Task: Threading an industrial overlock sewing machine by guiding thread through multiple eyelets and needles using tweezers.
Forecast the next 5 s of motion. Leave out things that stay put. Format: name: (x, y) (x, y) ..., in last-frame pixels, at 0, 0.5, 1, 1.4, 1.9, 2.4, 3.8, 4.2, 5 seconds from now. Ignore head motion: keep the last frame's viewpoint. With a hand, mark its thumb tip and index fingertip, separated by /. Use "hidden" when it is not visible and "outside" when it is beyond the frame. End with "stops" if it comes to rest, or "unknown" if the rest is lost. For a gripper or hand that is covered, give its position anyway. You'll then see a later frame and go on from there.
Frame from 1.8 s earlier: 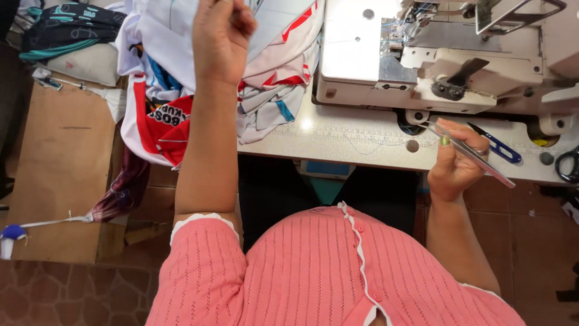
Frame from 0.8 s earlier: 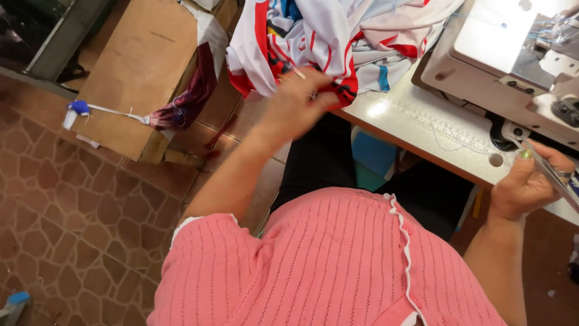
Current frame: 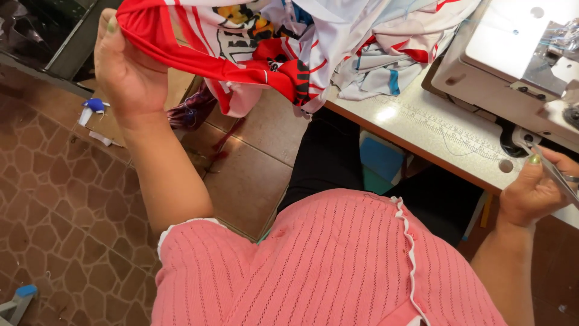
metal tweezers: (554, 173) (555, 173) (549, 164) (405, 76) (467, 54) (505, 63) (556, 169) (576, 189) hidden
blue thread snips: outside outside outside outside outside outside outside outside (427, 130)
white and red printed jersey: (253, 54) (307, 62) (358, 69) (353, 70) (340, 78) (349, 59) hidden (357, 81) (351, 78)
right hand: (540, 154)/(538, 152) (542, 156)/(537, 152) (534, 154)/(525, 145) (382, 81)/(417, 43) (431, 62)/(437, 53) (483, 17)/(473, 32) (541, 156)/(534, 145) (578, 184)/outside (423, 141)/(415, 123)

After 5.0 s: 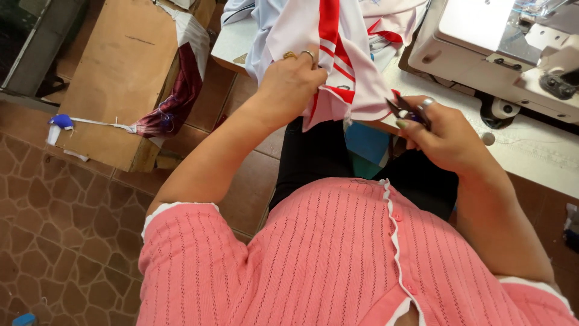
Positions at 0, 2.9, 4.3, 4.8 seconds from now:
metal tweezers: hidden hidden (562, 145) (508, 160)
blue thread snips: (409, 111) outside hidden (542, 144)
white and red printed jersey: (326, 63) (277, 25) stops
left hand: (313, 81)/(313, 82) (530, 4)/(508, 8) (529, 84)/(526, 80) (477, 112)/(480, 114)

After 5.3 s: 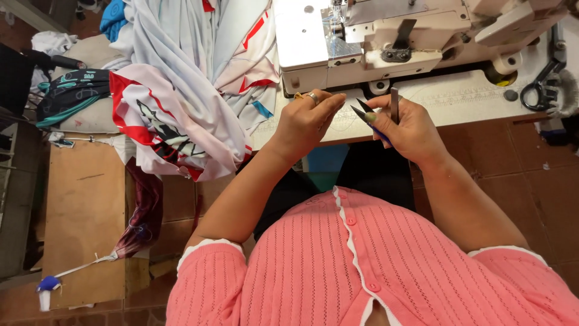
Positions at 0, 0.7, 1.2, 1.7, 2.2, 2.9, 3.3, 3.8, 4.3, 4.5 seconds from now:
metal tweezers: (394, 105) (403, 103) (446, 70) (395, 58) (375, 91) (361, 102) (405, 70) (379, 30) (371, 29) (370, 28)
blue thread snips: (373, 122) (405, 104) (431, 107) stops
left hand: (337, 102)/(344, 99) (333, 111)/(334, 111) (313, 112)/(314, 107) (333, 97)/(340, 84) (330, 93)/(334, 77) (327, 91)/(332, 75) (315, 79)/(307, 55) (322, 25)/(331, 8) (316, 26)/(328, 7) (315, 24)/(328, 7)
right hand: (369, 118)/(369, 107) (399, 113)/(400, 93) (444, 72)/(438, 58) (373, 78)/(374, 61) (339, 90)/(348, 82) (333, 89)/(336, 90) (362, 58)/(365, 59) (352, 17)/(349, 13) (349, 18)/(348, 14) (346, 17)/(347, 15)

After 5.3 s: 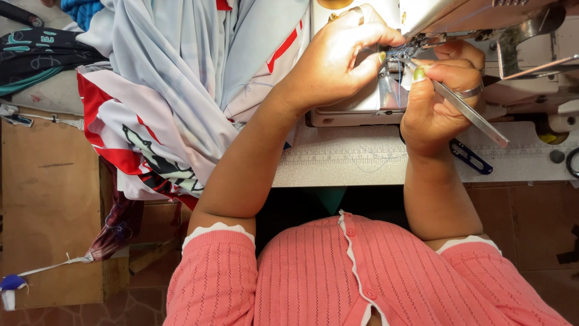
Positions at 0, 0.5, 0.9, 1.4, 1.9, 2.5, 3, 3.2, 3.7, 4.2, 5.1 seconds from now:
metal tweezers: (454, 100) (456, 104) (453, 105) (452, 104) (455, 101) (458, 101) (453, 124) (454, 125) (458, 113) (454, 111) (447, 107)
left hand: (374, 56)/(401, 42) (371, 54)/(396, 47) (378, 51)/(393, 47) (368, 49)/(398, 45) (367, 48)/(399, 45) (372, 52)/(397, 47) (397, 65)/(377, 75) (391, 64)/(374, 80) (374, 54)/(395, 49) (373, 54)/(387, 51) (382, 50)/(394, 48)
right hand: (429, 74)/(430, 73) (428, 76)/(430, 76) (425, 77)/(427, 76) (424, 77)/(425, 76) (426, 72)/(429, 72) (427, 72)/(429, 70) (425, 95)/(431, 92) (426, 98)/(432, 96) (439, 79)/(435, 83) (437, 80)/(433, 80) (429, 78)/(426, 77)

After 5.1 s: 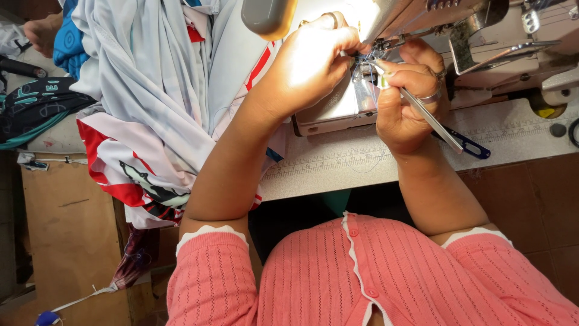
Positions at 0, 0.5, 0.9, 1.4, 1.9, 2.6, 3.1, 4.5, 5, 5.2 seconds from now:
metal tweezers: (417, 105) (416, 107) (413, 105) (415, 110) (482, 184) outside (564, 180) (538, 147) (536, 147) (533, 147)
left hand: (349, 57)/(360, 53) (365, 53)/(355, 53) (363, 50)/(354, 50) (364, 62)/(360, 54) (344, 60)/(361, 58) (346, 48)/(360, 49) (296, 51)/(298, 49) (345, 59)/(358, 53) (348, 49)/(364, 34) (360, 46)/(367, 40)
right hand: (394, 80)/(391, 79) (392, 82)/(389, 79) (392, 80)/(389, 80) (385, 89)/(391, 84) (450, 159)/(460, 156) (546, 162)/(552, 167) (541, 151)/(540, 150) (515, 129)/(516, 126) stops

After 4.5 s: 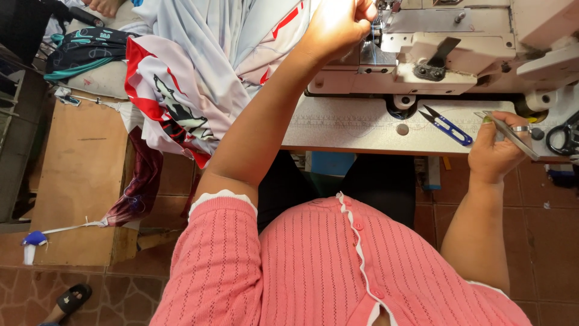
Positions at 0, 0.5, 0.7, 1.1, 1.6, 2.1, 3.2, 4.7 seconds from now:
metal tweezers: (510, 136) (509, 136) (506, 136) (505, 137) (503, 136) (500, 136) (427, 65) (437, 80)
left hand: (357, 27)/(368, 23) (362, 22)/(376, 9) (371, 19)/(377, 14) (362, 16)/(365, 11) (224, 28)/(223, 14) (346, 13)/(341, 14) (358, 23)/(348, 21) (336, 11)/(330, 14)
right hand: (493, 118)/(494, 116) (491, 119)/(494, 116) (492, 123)/(493, 117) (491, 125)/(492, 118) (491, 125)/(491, 118) (490, 125)/(489, 118) (399, 46)/(403, 43) (409, 64)/(414, 57)

